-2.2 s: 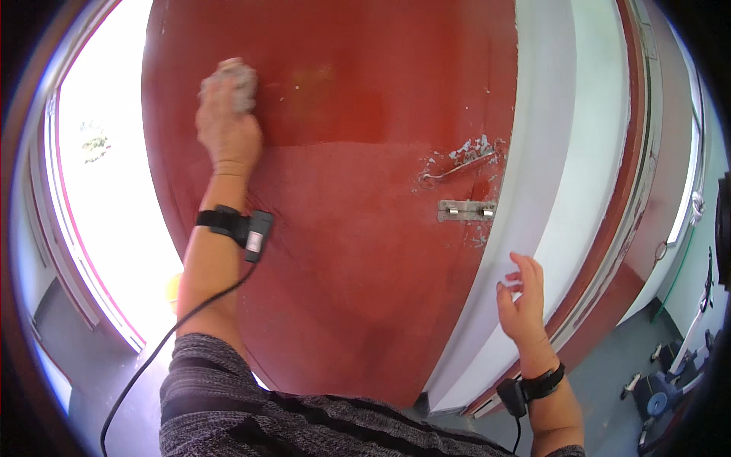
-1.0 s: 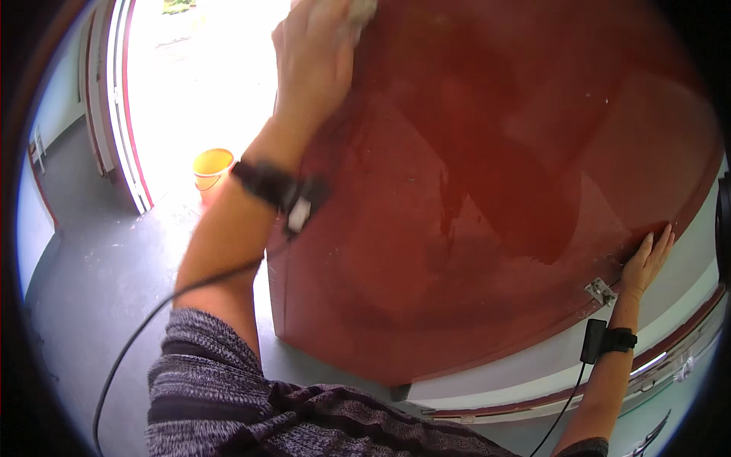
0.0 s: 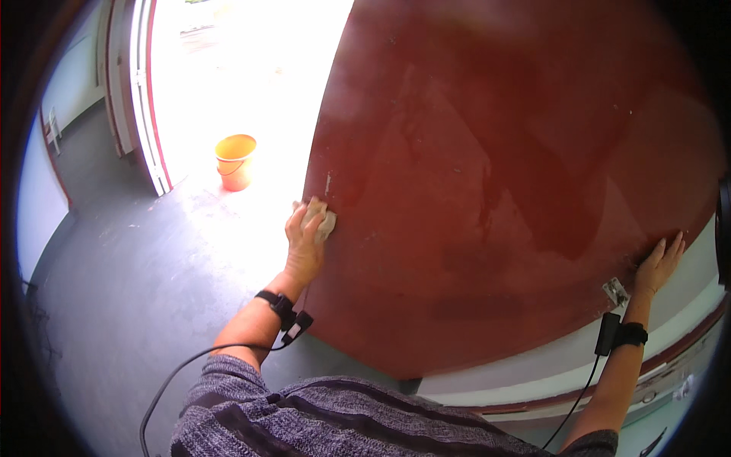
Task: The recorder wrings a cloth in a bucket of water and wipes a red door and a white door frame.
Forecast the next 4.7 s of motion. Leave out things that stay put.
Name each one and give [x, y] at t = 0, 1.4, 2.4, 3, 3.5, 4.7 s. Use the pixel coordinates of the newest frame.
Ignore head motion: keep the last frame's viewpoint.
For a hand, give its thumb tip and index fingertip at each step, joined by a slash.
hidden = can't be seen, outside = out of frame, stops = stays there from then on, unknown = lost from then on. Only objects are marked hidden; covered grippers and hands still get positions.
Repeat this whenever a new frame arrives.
beige cleaning cloth: [321, 221] [390, 150] [613, 180] [523, 155] [459, 297] [305, 180]
left hand: [316, 231]/[321, 211] [404, 168]/[385, 137] [611, 198]/[629, 205] [508, 159]/[533, 161] [462, 310]/[479, 304] [306, 188]/[294, 176]
right hand: [665, 240]/[680, 229] [640, 214]/[662, 205] [622, 218]/[649, 197] [630, 215]/[653, 194] [638, 218]/[658, 194] [644, 220]/[662, 196]

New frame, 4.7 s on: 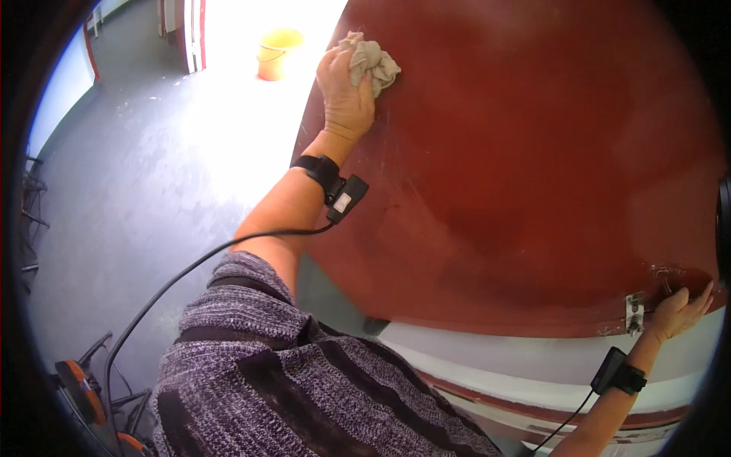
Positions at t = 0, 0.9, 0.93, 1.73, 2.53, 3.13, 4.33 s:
beige cleaning cloth: [369, 64] [536, 328] [531, 330] [639, 271] [541, 279] [592, 295] [540, 292]
left hand: [365, 74]/[357, 54] [537, 314]/[540, 289] [540, 327]/[538, 304] [643, 213]/[668, 204] unknown
right hand: [690, 288]/[712, 277] [536, 325]/[579, 307] [531, 329]/[570, 309] [623, 280]/[654, 269] [521, 277]/[536, 262] [572, 309]/[596, 294] [518, 295]/[526, 289]

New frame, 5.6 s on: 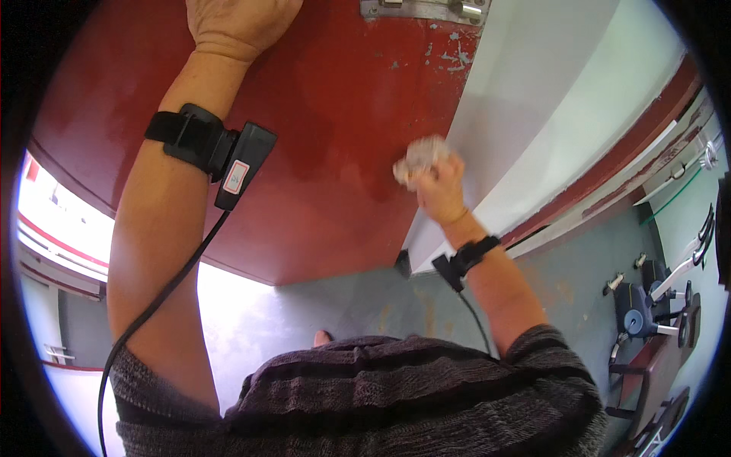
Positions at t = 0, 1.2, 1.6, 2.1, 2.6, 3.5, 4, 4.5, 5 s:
beige cleaning cloth: [423, 161] [310, 93] [379, 201] [175, 203] [298, 182] [300, 211] [217, 238] [208, 214] [293, 236]
left hand: outside [347, 129]/[373, 103] [391, 232]/[397, 224] [191, 204]/[177, 192] [319, 199]/[322, 197] [306, 221]/[307, 218] [216, 233]/[213, 232] [212, 225]/[199, 214] [286, 236]/[270, 243]
right hand: [411, 177]/[412, 172] outside outside outside outside outside outside outside outside

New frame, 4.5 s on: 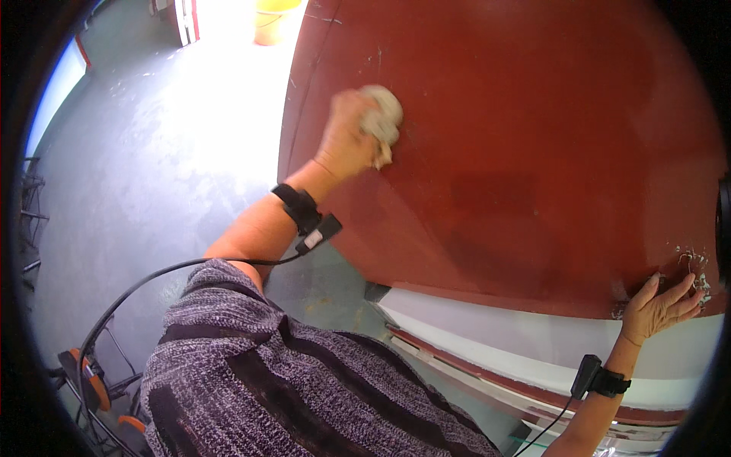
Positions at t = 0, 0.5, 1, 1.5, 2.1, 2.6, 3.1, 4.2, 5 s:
beige cleaning cloth: [380, 119] [383, 209] [315, 85] [349, 205] [406, 256] [542, 211] [461, 258] [478, 197] [458, 140]
left hand: [368, 128]/[377, 108] [379, 203]/[358, 186] [313, 81]/[301, 80] [353, 204]/[354, 182] [395, 254]/[395, 235] [289, 260]/[286, 253] [280, 301]/[275, 296] [273, 318]/[268, 313] [278, 314]/[275, 309]
right hand: [659, 272]/[694, 270] [658, 270]/[694, 269] [645, 309]/[676, 312] unknown

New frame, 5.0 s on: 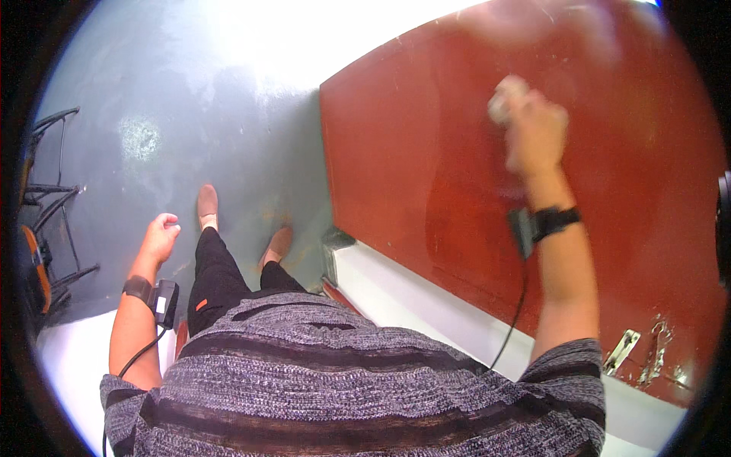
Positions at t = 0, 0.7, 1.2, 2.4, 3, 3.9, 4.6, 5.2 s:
beige cleaning cloth: [508, 101] [438, 36] [438, 167] [414, 8] outside outside [374, 89] [364, 168]
left hand: [177, 227]/[175, 219] [166, 268]/[163, 259] [148, 220]/[148, 211] [204, 269]/[197, 254] [206, 248]/[198, 243] [207, 251]/[201, 250] [204, 249]/[198, 248] [205, 243]/[199, 236]
right hand: [521, 124]/[508, 100] [435, 54]/[429, 47] [435, 188]/[428, 167] [401, 15]/[401, 12] [431, 3]/outside outside [378, 93]/[374, 88] [357, 179]/[358, 170]

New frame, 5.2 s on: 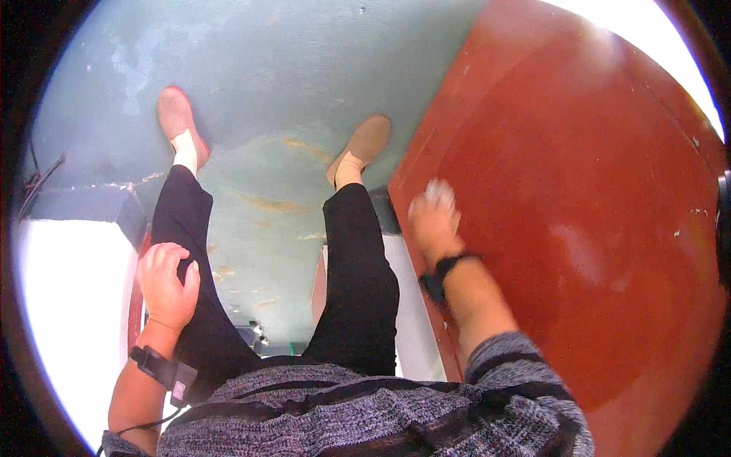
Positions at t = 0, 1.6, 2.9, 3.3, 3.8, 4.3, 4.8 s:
beige cleaning cloth: [434, 197] [507, 7] [436, 223] [458, 243] [514, 244] [581, 162] [632, 65]
left hand: [188, 267]/[181, 259] [190, 285]/[184, 267] [206, 248]/[201, 236] [209, 230]/[202, 207] [104, 281]/[100, 266] unknown
right hand: [418, 206]/[427, 190] [496, 11]/outside [424, 223]/[431, 213] [458, 256]/[451, 243] [519, 260]/[513, 224] [515, 274]/[507, 276] [633, 57]/[632, 50]

